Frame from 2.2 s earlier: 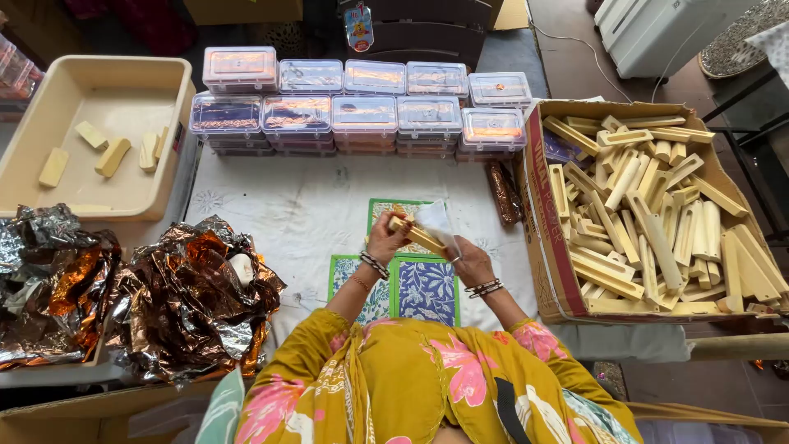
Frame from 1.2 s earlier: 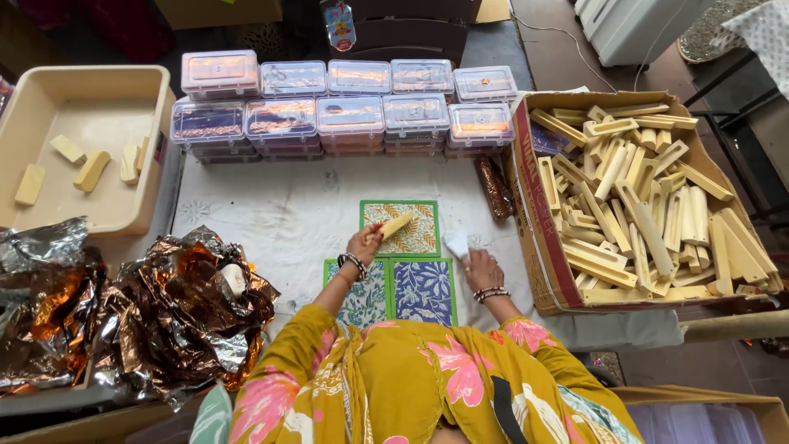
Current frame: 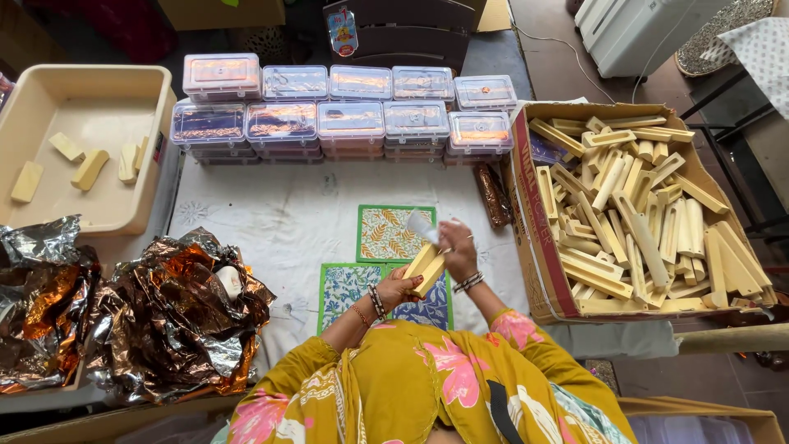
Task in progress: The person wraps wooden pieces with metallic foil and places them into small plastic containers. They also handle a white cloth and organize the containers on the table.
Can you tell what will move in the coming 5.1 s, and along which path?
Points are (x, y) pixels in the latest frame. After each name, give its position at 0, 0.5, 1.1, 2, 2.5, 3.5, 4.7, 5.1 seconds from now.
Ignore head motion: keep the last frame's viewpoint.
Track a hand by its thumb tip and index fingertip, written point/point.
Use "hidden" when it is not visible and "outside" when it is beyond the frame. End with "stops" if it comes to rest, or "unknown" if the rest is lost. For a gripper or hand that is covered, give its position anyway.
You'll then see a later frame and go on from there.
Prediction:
pair of pale wooden pieces: (424, 269) (423, 241) (403, 265) (418, 249) (415, 238) (414, 238) (404, 237) (406, 237)
small white cloth: (423, 227) (431, 262) (492, 228) (488, 257) stops
left hand: (422, 277)/(426, 267) (422, 263)/(413, 242) (399, 281)/(398, 271) (401, 256)/(407, 251) (422, 260)/(412, 247) (411, 259)/(405, 244) (374, 302)/(362, 274) (376, 303)/(363, 275)
right hand: (440, 238)/(437, 230) (441, 233)/(417, 238) (489, 240)/(496, 239) (431, 242)/(422, 235) (423, 240)/(415, 231) (443, 219)/(437, 211) (416, 246)/(411, 225) (425, 232)/(437, 216)

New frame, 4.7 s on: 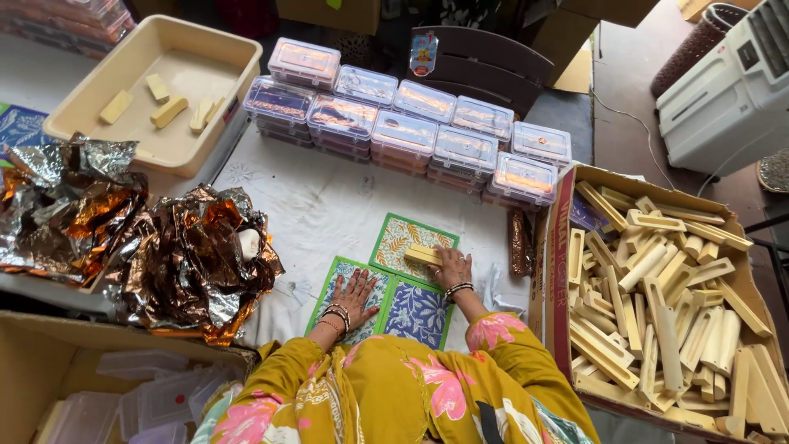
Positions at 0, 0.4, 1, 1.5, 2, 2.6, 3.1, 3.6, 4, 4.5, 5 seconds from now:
copper and silver foil sheet: hidden hidden hidden hidden hidden (204, 221) (219, 228) (211, 192) (398, 257) (394, 295) (400, 300)
left hand: (377, 308)/(375, 277) (379, 309)/(375, 279) (374, 307)/(370, 278) (353, 293)/(353, 281) (219, 236)/(157, 217) (214, 238)/(177, 219) (216, 247)/(199, 249) (269, 218)/(260, 198) (397, 292)/(402, 281) unknown
right hand: (434, 268)/(435, 247) (447, 258)/(464, 246) (443, 293)/(463, 270) (445, 295)/(457, 275) (445, 295)/(456, 274) (450, 294)/(460, 276) (452, 296)/(462, 278) (452, 294)/(462, 277) (399, 288)/(399, 270) (414, 290)/(415, 279) (417, 290)/(416, 281)

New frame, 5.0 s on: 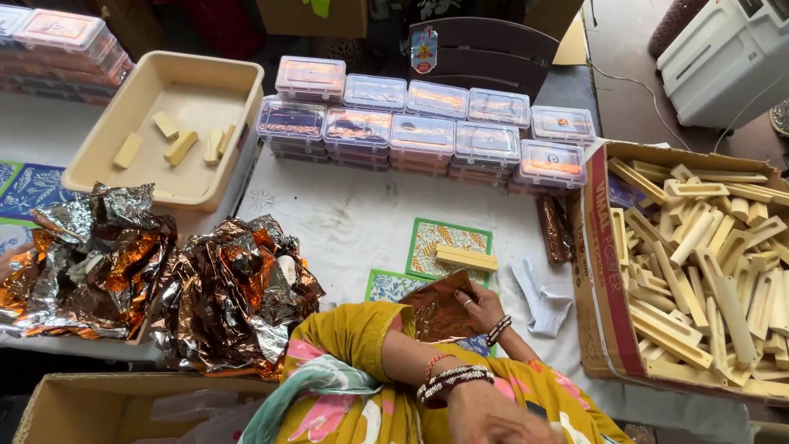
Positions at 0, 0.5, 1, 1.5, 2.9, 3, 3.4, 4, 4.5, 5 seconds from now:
pair of pale wooden pieces: (466, 258) hidden hidden hidden (477, 263) (487, 269) (506, 278) (447, 256) (444, 247) (437, 258)
copper and silver foil sheet: (441, 307) (471, 261) (451, 261) (459, 263) (426, 212) (431, 195) (448, 237) (450, 240) (453, 234) (451, 229)
left hand: outside (437, 243)/(429, 224) (425, 259)/(420, 224) (425, 275)/(423, 265) (412, 197)/(406, 191) (419, 189)/(410, 186) (443, 278)/(447, 266) (438, 304)/(444, 278) (460, 295)/(454, 263) (418, 261)/(421, 242)
right hand: (458, 294)/(455, 285) (501, 259)/(497, 253) (478, 258)/(474, 253) (497, 257)/(497, 259) (484, 284)/(494, 269) (490, 289)/(502, 275) (505, 295)/(514, 289) (457, 275)/(465, 258) (456, 267)/(463, 251) (455, 272)/(455, 253)

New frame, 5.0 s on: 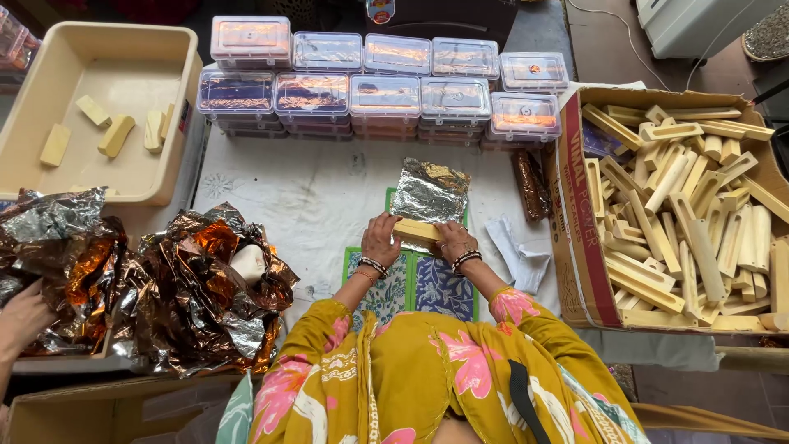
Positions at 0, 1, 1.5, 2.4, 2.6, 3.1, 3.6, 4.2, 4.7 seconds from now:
copper and silver foil sheet: (429, 200) (431, 198) (429, 202) (424, 206) (424, 207) (424, 210) (423, 211) (420, 215) (419, 220)
left hand: (398, 237)/(398, 217) (406, 239)/(405, 236) (409, 228)/(403, 226) (402, 231)/(400, 217) (404, 229)/(401, 222) (406, 227)/(401, 222) (401, 219)/(395, 217) (398, 239)/(397, 218) (400, 228)/(393, 220)
right hand: (437, 243)/(435, 224) (442, 252)/(436, 227) (447, 237)/(440, 225) (446, 225)/(448, 225) (447, 224)/(450, 228) (455, 219)/(460, 210) (435, 244)/(438, 221) (437, 245)/(438, 222) (440, 236)/(445, 228)

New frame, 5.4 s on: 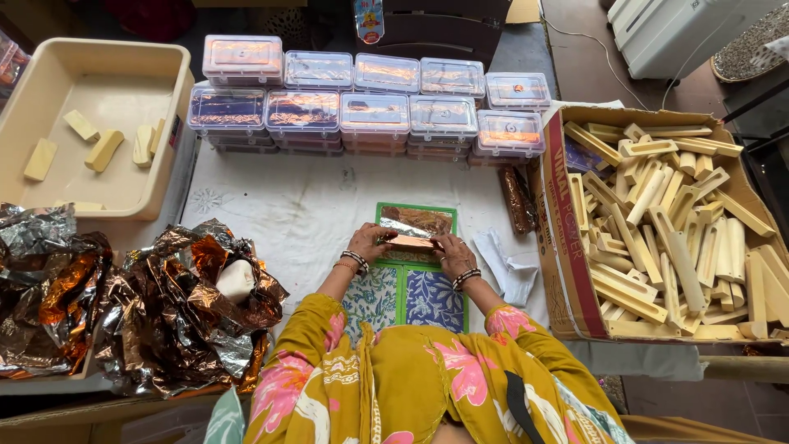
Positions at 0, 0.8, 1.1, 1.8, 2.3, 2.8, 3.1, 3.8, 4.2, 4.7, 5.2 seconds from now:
pair of pale wooden pieces: (411, 244) (412, 242) (411, 245) (411, 241) (411, 247) (409, 245) (411, 238) (410, 237) (408, 234) (408, 262) (415, 261)
copper and silver foil sheet: (413, 232) (413, 232) (412, 239) (411, 239) (411, 247) (409, 245) (411, 238) (410, 237) (408, 234) (408, 262) (415, 261)
left hand: (392, 246)/(396, 233) (398, 245)/(396, 231) (393, 245)/(394, 232) (398, 247)/(395, 233) (391, 241)/(389, 235) (394, 238)/(393, 232) (373, 221)/(371, 208) (409, 239)/(407, 232) (413, 238)/(405, 235) (393, 255)/(396, 244) (385, 248)/(382, 236)
right hand: (437, 253)/(433, 238) (438, 246)/(439, 232) (438, 250)/(437, 237) (436, 245)/(435, 233) (438, 246)/(433, 239) (428, 256)/(428, 236) (433, 252)/(432, 239) (431, 247)/(422, 233) (417, 263)/(424, 232) (433, 269)/(422, 260) (447, 278)/(438, 268)

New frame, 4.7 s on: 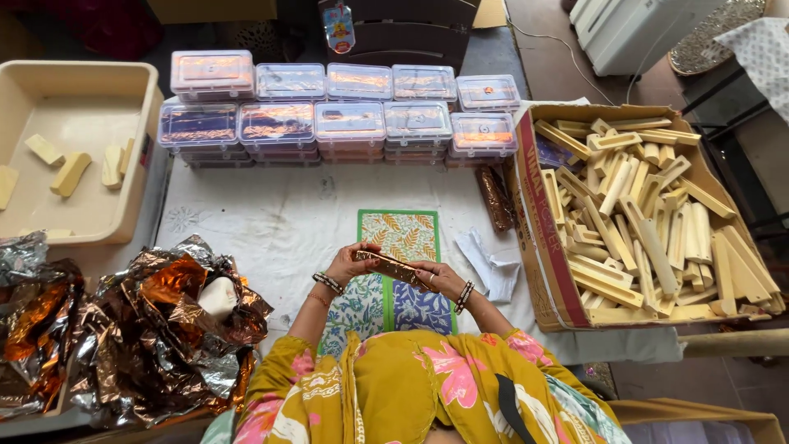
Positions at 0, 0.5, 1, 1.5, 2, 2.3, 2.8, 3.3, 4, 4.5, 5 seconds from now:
pair of pale wooden pieces: (393, 268) (400, 265) (476, 204) stops
copper and silver foil sheet: (393, 268) (400, 265) (476, 204) stops
left hand: (377, 261)/(380, 250) (369, 255)/(366, 243) (360, 267)/(361, 262) (359, 267)/(362, 262) (358, 264)/(360, 259) (358, 265)/(359, 260) (358, 268)/(360, 262) (374, 277)/(365, 268) (414, 297)/(397, 276) (423, 306)/(404, 282) (423, 305)/(404, 282)
right hand: (418, 272)/(406, 265) (433, 280)/(423, 271) (483, 220)/(488, 211) (482, 228)/(489, 218) (493, 271)/(508, 255) (487, 292)/(500, 274) (487, 290)/(500, 273) (493, 294)/(505, 272) (692, 412)/(697, 413) unknown

